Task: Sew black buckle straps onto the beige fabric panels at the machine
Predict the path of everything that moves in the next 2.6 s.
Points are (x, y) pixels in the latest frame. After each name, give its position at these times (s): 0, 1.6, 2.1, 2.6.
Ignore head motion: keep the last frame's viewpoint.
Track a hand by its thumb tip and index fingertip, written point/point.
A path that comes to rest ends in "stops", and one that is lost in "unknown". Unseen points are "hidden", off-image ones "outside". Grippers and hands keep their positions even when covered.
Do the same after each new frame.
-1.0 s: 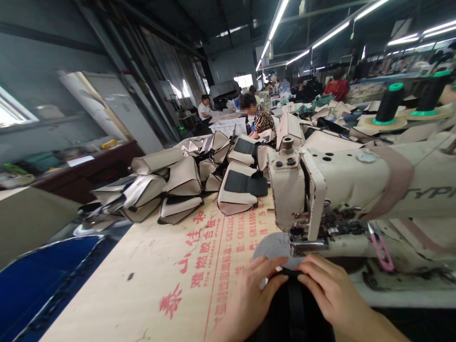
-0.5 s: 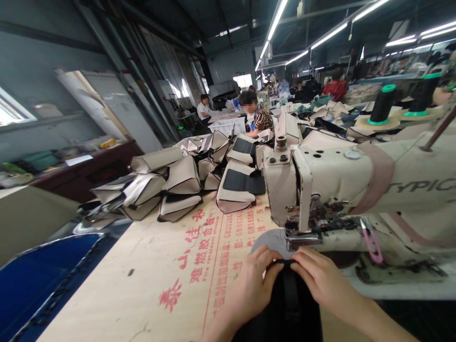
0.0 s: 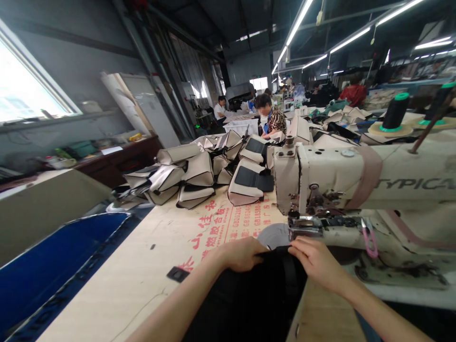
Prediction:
black and beige fabric panel with buckle strap: (260, 296) (254, 235) (254, 235) (238, 228)
right hand: (290, 249)/(290, 258) (288, 226)/(280, 230) (290, 224)/(279, 230) unknown

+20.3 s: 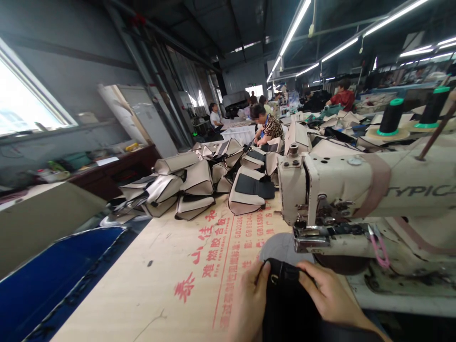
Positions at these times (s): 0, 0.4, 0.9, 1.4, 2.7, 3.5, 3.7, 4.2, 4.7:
black and beige fabric panel with buckle strap: (289, 306) (276, 271) (276, 263) (254, 264) (256, 263) (255, 261) (254, 264) stops
left hand: (270, 266)/(274, 282) (282, 227)/(283, 232) (285, 220)/(289, 217) (289, 241)/(286, 238) (289, 233)/(282, 247) stops
right hand: (299, 275)/(294, 281) (296, 249)/(294, 262) (298, 246)/(294, 259) unknown

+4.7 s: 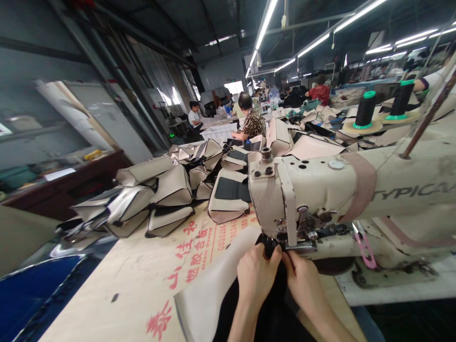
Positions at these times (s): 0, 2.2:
black and beige fabric panel with buckle strap: (237, 296) (244, 303)

